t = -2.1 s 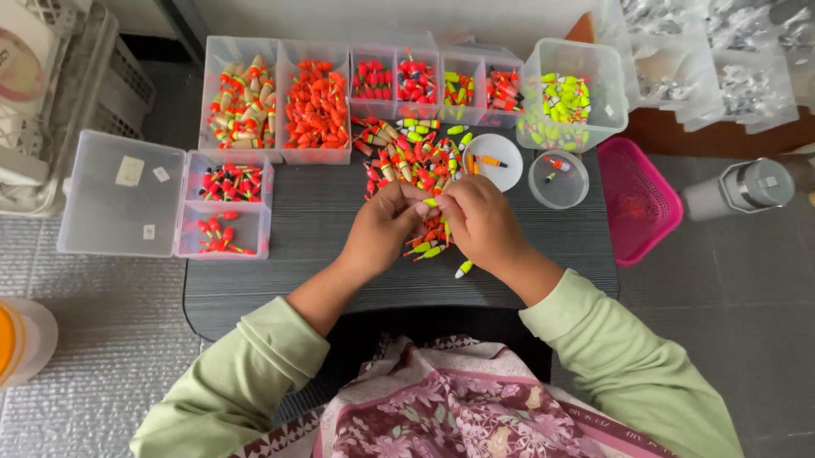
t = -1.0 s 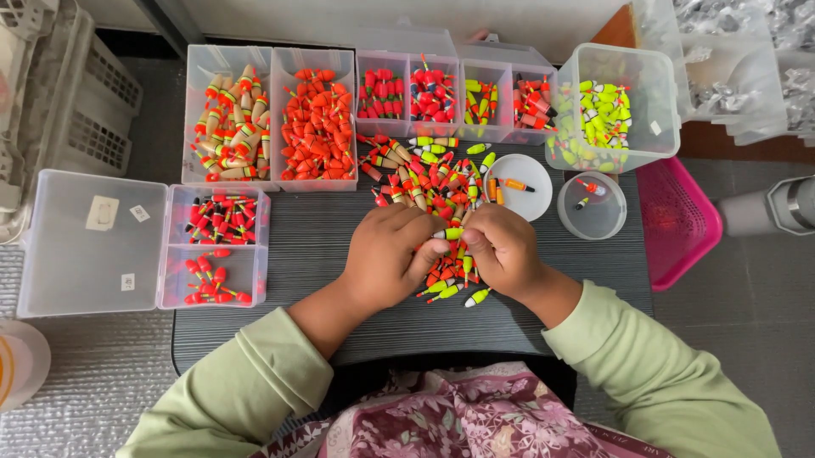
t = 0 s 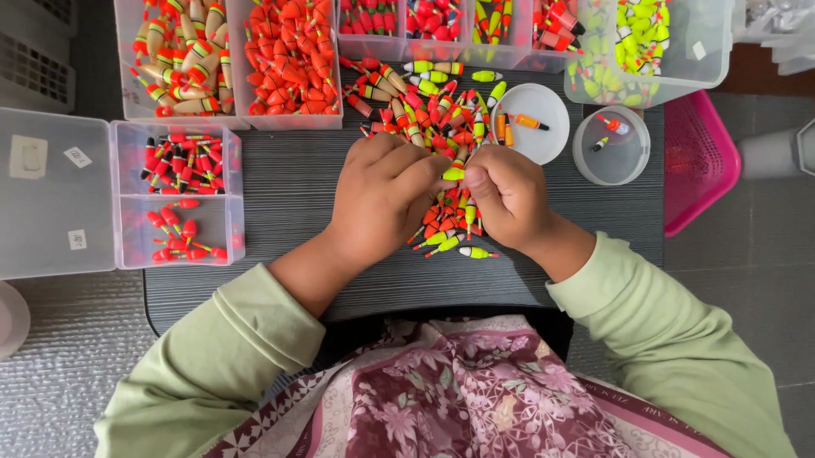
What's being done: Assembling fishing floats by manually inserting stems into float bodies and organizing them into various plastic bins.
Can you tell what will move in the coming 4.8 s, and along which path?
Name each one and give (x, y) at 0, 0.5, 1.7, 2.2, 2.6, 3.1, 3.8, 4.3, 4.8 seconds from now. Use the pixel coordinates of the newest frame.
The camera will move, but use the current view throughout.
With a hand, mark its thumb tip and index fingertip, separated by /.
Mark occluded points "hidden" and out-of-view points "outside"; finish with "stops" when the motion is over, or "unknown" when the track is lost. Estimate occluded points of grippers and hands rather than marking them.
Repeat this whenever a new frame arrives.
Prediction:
yellow and white fishing float: hidden hidden (471, 229) (455, 183) (458, 185) (459, 179) (458, 177) (454, 169) (454, 168)
left hand: (449, 179)/(446, 164) (451, 172)/(451, 150) (470, 224)/(463, 196) (458, 194)/(447, 177) (463, 198)/(450, 180) (462, 196)/(456, 162) (454, 185)/(453, 168) (447, 176)/(450, 154) (446, 176)/(447, 158)
right hand: (478, 166)/(467, 188) (481, 156)/(472, 176) (478, 235)/(486, 229) (478, 179)/(474, 195) (482, 173)/(476, 193) (485, 173)/(477, 194) (486, 169)/(475, 191) (475, 170)/(472, 185) (479, 167)/(470, 181)

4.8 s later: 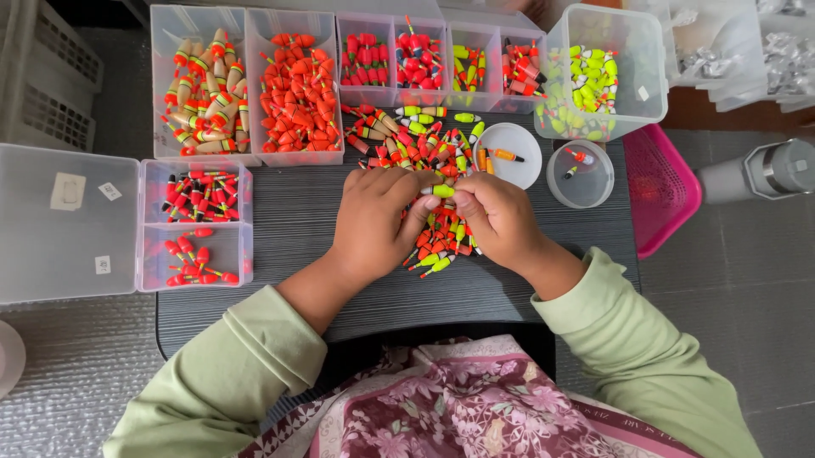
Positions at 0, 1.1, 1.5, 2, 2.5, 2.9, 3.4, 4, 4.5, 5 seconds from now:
yellow and white fishing float: (442, 191) (470, 168) (539, 175) hidden hidden hidden hidden hidden hidden hidden
left hand: (435, 197)/(436, 183) (443, 200)/(440, 168) (436, 191)/(438, 165) (436, 192)/(438, 180) (452, 213)/(440, 193) (444, 213)/(449, 197) (447, 209)/(446, 190) (446, 212)/(444, 198) (451, 216)/(444, 195) (445, 207)/(440, 197)
right hand: (463, 190)/(456, 203) (492, 170)/(487, 179) (531, 180)/(525, 167) (477, 203)/(470, 183) (446, 210)/(436, 200) (462, 198)/(458, 188) (464, 198)/(456, 189) (461, 198)/(453, 188) (466, 197)/(454, 186) (468, 196)/(454, 187)

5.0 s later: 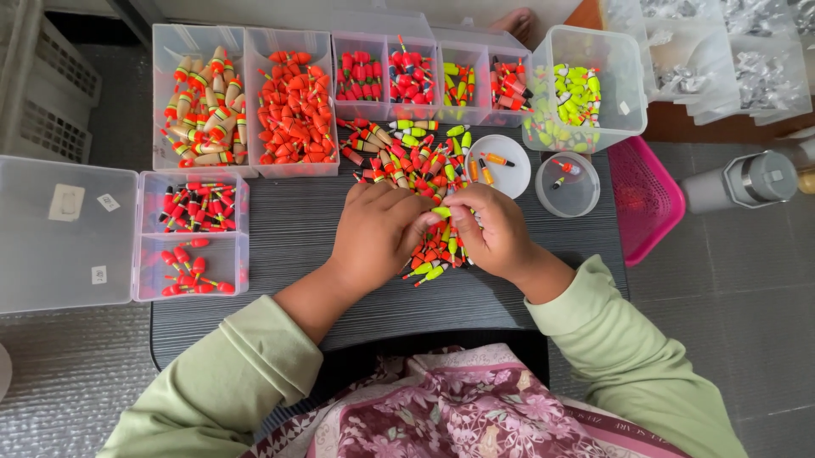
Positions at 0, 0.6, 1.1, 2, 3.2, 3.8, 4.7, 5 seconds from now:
left hand: (437, 216)/(432, 207) (438, 219)/(437, 200) (437, 217)/(435, 200) (422, 199)/(423, 176) (416, 199)/(414, 200) stops
right hand: (459, 206)/(445, 197) (452, 205)/(440, 195) (454, 206)/(439, 195) (448, 217)/(439, 215) (438, 206)/(438, 187) (444, 200)/(436, 193) (447, 199)/(442, 198) (445, 203)/(442, 196)

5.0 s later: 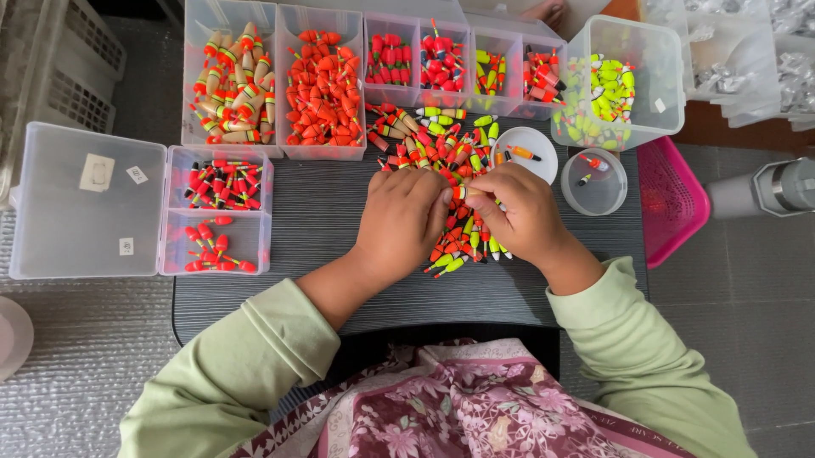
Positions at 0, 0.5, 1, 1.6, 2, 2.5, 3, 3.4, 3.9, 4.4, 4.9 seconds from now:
tan fishing float with orange tip: (467, 192) (469, 190) (466, 191) (260, 86) hidden hidden hidden hidden hidden hidden hidden
left hand: (448, 192)/(444, 193) (449, 193)/(445, 192) (447, 192)/(445, 196) (321, 120)/(288, 98) (458, 223)/(450, 205) (452, 207)/(446, 203) stops
right hand: (472, 194)/(469, 188) (473, 191)/(468, 182) (470, 194)/(467, 182) (491, 241)/(486, 236) (471, 215)/(459, 200) (472, 201)/(468, 196) (464, 208)/(464, 192) (467, 204)/(466, 188) (471, 198)/(464, 187) (466, 202)/(464, 187) (462, 209)/(463, 184)

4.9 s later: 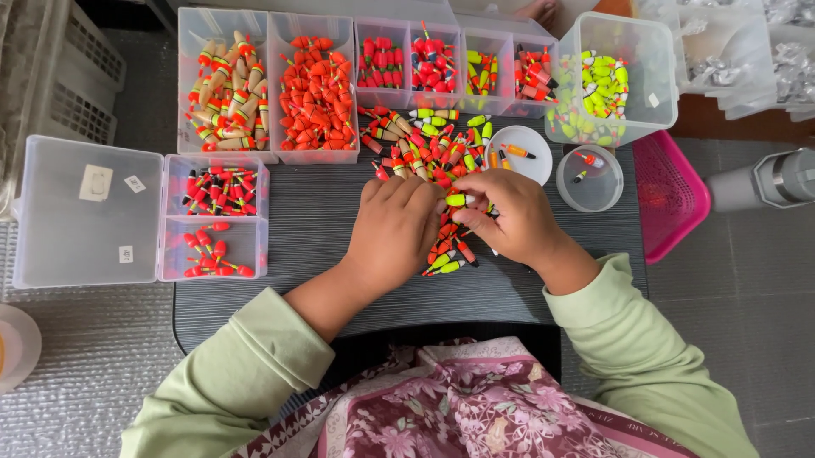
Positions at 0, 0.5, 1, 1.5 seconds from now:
yellow and white fishing float: (460, 200) (458, 200) (457, 203) (432, 169)
left hand: (441, 202)/(436, 200) (441, 203)/(435, 201) (443, 206)/(437, 203) (410, 184)/(406, 179)

